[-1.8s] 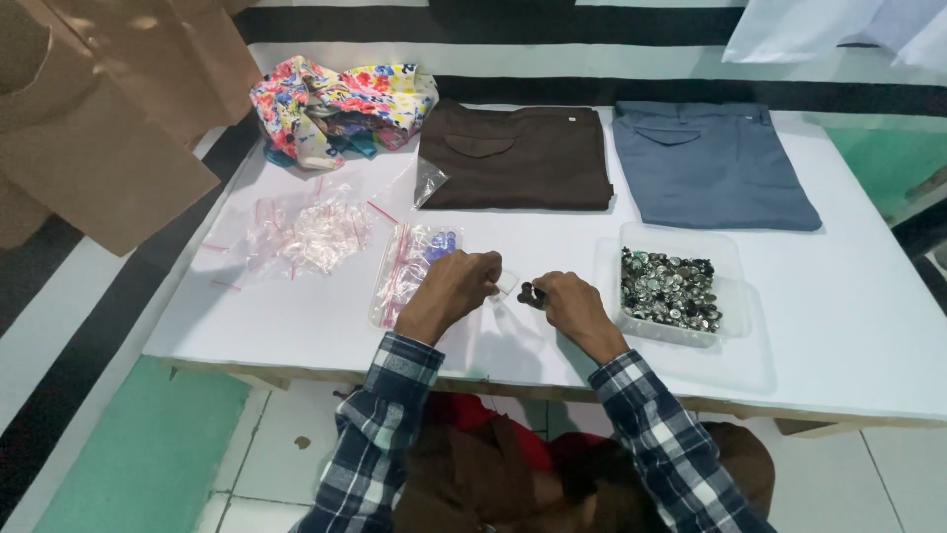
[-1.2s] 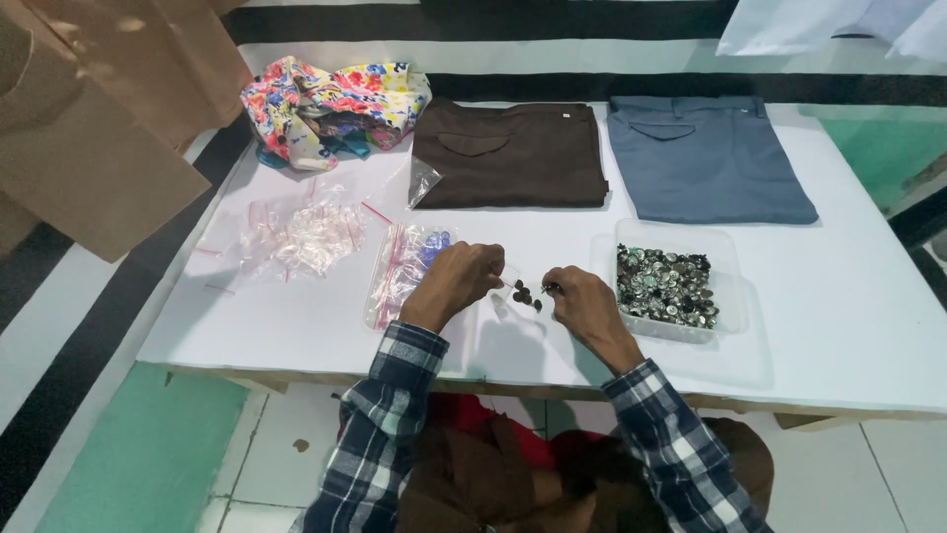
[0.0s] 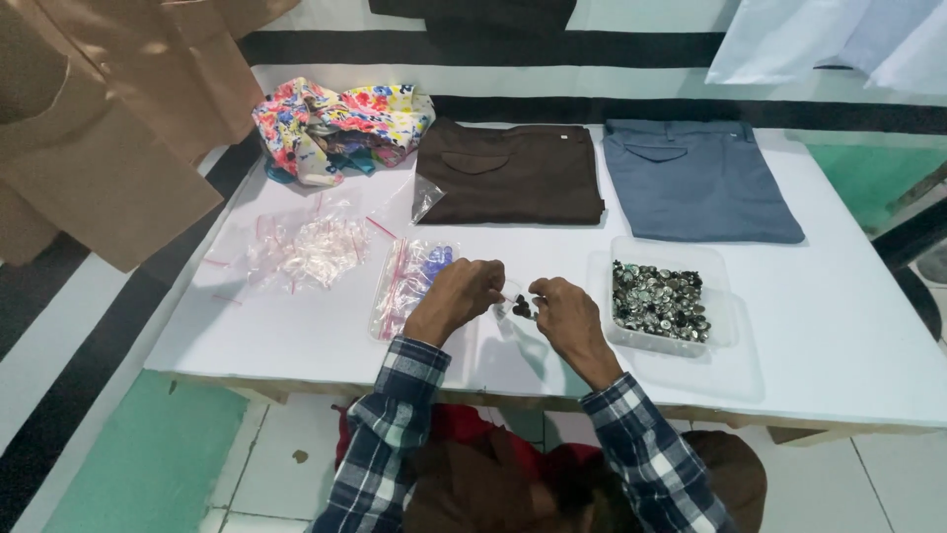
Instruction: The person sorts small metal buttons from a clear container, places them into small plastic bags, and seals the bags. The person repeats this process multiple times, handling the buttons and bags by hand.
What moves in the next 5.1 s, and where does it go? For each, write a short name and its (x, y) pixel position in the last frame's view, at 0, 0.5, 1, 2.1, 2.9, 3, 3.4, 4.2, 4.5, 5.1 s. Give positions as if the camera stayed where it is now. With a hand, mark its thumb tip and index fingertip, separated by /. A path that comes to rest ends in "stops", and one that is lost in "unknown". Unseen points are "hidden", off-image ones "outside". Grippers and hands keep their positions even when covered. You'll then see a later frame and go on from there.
small bunch of dark metal buttons: (522, 306) (522, 306) (522, 306) (522, 306) (538, 295) (533, 284) (514, 290) hidden hidden hidden
right hand: (540, 302)/(532, 289) (530, 318)/(527, 309) (522, 290)/(525, 280) (530, 281)/(525, 275) (535, 298)/(527, 287) (527, 292)/(521, 276) (512, 293)/(503, 276) (520, 315)/(512, 307) (528, 294)/(524, 281) (519, 303)/(516, 297)

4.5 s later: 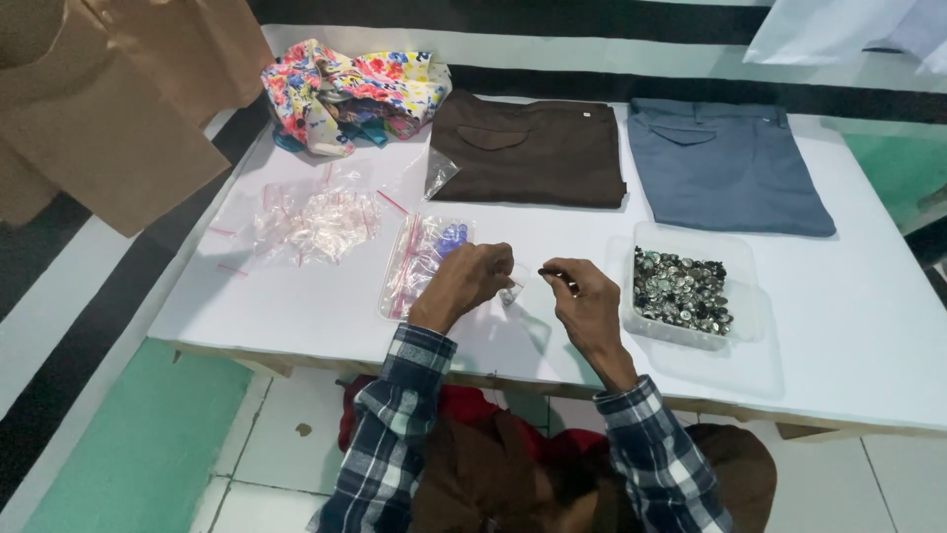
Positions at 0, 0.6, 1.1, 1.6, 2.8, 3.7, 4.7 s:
small clear zip bag: (513, 289) (524, 292) (539, 293) (546, 298) (543, 283) (423, 230) (434, 230)
left hand: (504, 286)/(510, 273) (522, 284)/(522, 273) (549, 284)/(537, 275) (547, 287)/(546, 275) (538, 286)/(526, 267) (428, 227)/(423, 205) (435, 250)/(444, 222)
right hand: (547, 278)/(544, 263) (537, 287)/(534, 280) (558, 281)/(558, 250) (556, 280)/(554, 272) (563, 258)/(567, 250) (460, 252)/(473, 243) (452, 254)/(454, 233)

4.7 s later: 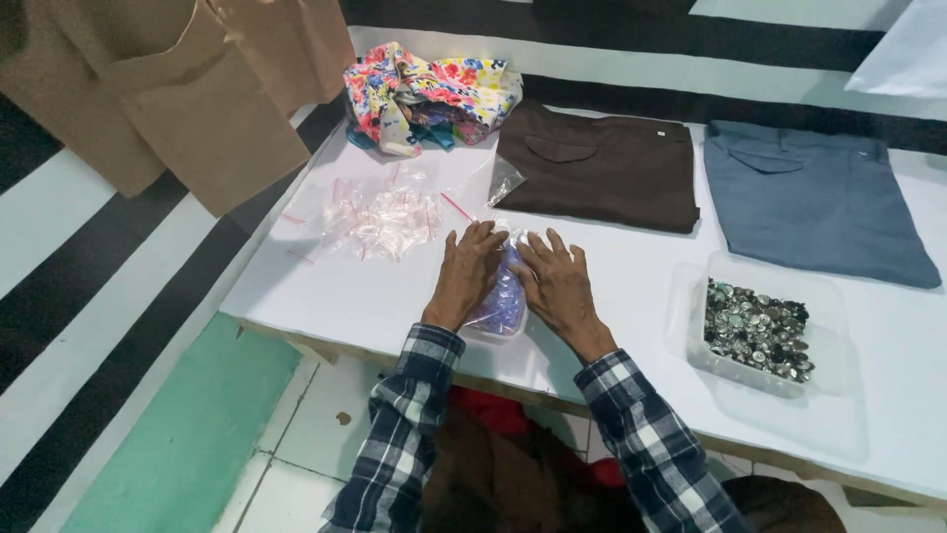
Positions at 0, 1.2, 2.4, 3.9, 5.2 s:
left hand: (497, 262)/(509, 235) (496, 235)/(498, 224) (711, 324)/(741, 309) (731, 313)/(744, 312) (739, 323)/(739, 326)
right hand: (515, 268)/(518, 247) (512, 269)/(515, 245) (781, 315)/(764, 305) (773, 341)/(761, 331) (799, 307)/(783, 290)

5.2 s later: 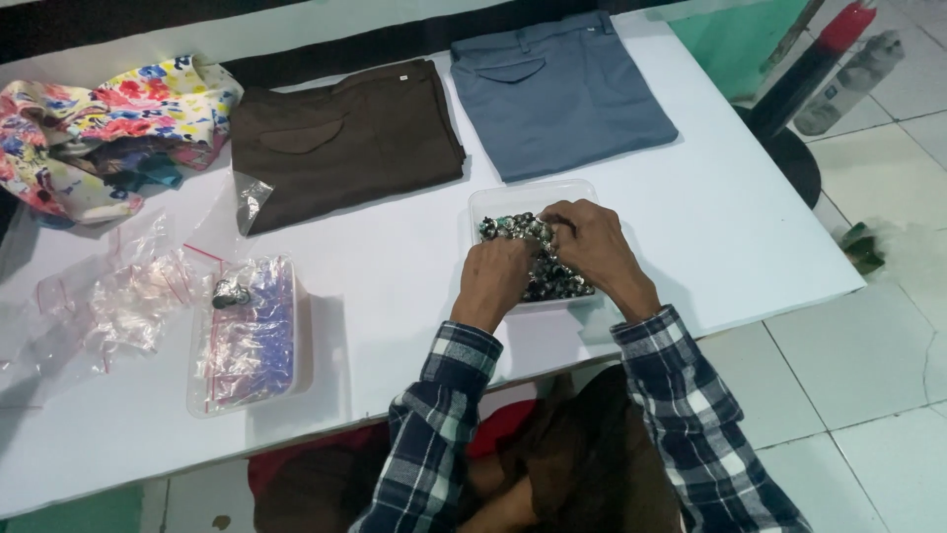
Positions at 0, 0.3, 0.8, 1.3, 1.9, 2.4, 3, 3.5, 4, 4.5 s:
dark metal button: hidden hidden hidden hidden hidden hidden (490, 228) (378, 302) (388, 314) (392, 315)
dark metal button: hidden hidden hidden hidden hidden hidden (501, 227) (391, 302) (401, 309) (403, 304)
left hand: (519, 260)/(523, 261) (523, 248)/(533, 239) (519, 229)/(533, 213) (521, 227)/(528, 212) (506, 218)/(510, 206) (495, 210)/(496, 197) (497, 235)/(490, 210) (379, 305)/(372, 284) (381, 319)/(389, 304) (379, 315)/(389, 302)
right hand: (556, 225)/(541, 212) (565, 269)/(563, 264) (548, 240)/(541, 231) (553, 234)/(545, 218) (546, 252)/(542, 253) (529, 244)/(524, 245) (504, 234)/(499, 220) (395, 305)/(390, 283) (406, 311)/(403, 304) (409, 302)/(404, 296)

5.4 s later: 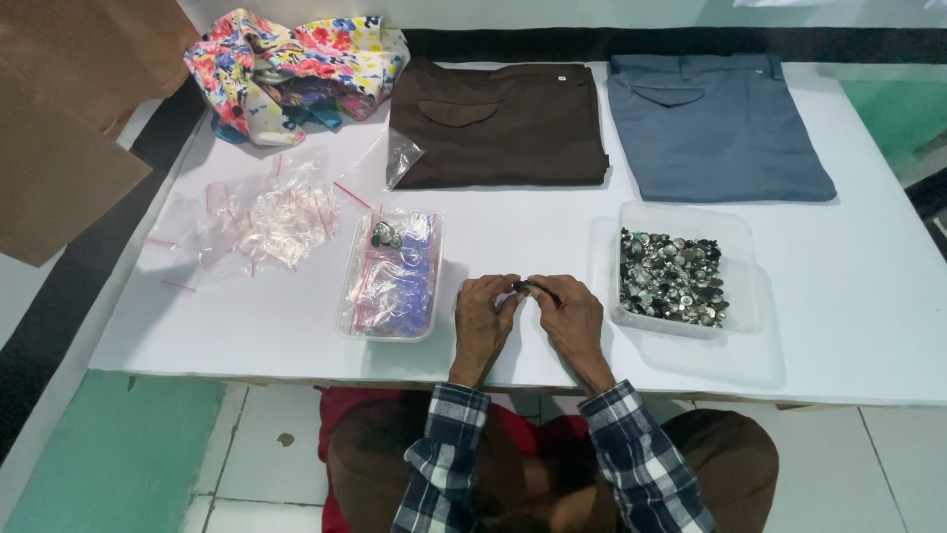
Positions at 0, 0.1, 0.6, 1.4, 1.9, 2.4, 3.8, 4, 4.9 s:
left hand: (517, 296)/(518, 279) (518, 295)/(518, 279) (520, 295)/(521, 280) (520, 296)/(526, 283) (527, 294)/(532, 284) (526, 295)/(529, 277) (643, 256)/(644, 268) (641, 248)/(655, 251) (660, 250)/(675, 239)
right hand: (534, 290)/(530, 279) (536, 289)/(530, 279) (536, 290)/(533, 277) (534, 289)/(530, 279) (537, 290)/(532, 281) (536, 291)/(531, 280) (686, 262)/(683, 263) (692, 252)/(684, 252) (676, 271)/(677, 267)

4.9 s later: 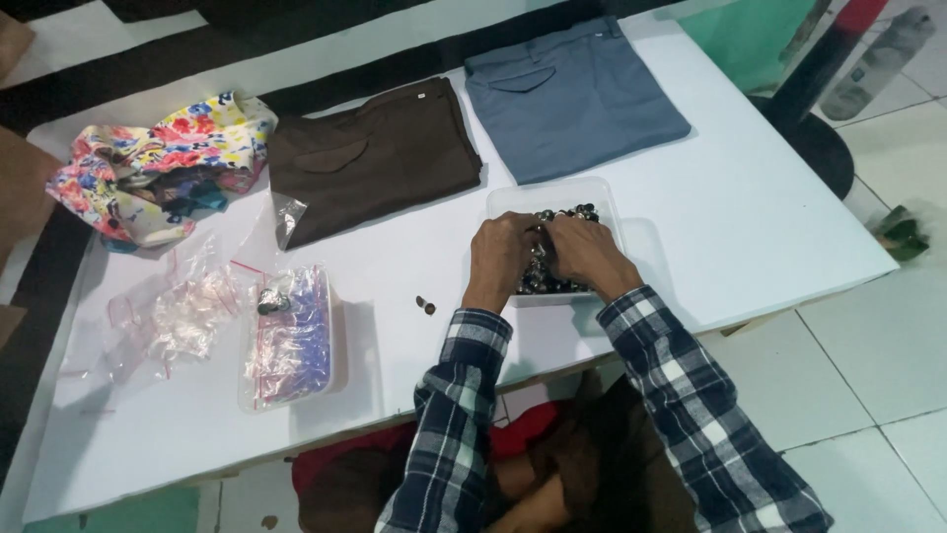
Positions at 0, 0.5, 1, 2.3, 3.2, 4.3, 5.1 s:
shiny metal button: hidden (546, 216) (546, 219) (536, 220) (525, 222) hidden (526, 223)
left hand: (533, 237)/(543, 223) (528, 225)/(538, 213) (529, 227)/(541, 213) (524, 219)/(531, 209) (513, 218)/(517, 212) (514, 219)/(518, 215) (517, 226)/(523, 221)
right hand: (553, 252)/(556, 247) (544, 222)/(543, 206) (547, 221)/(540, 206) (541, 214)/(532, 206) (528, 265)/(527, 254) (544, 246)/(535, 244) (535, 233)/(528, 222)

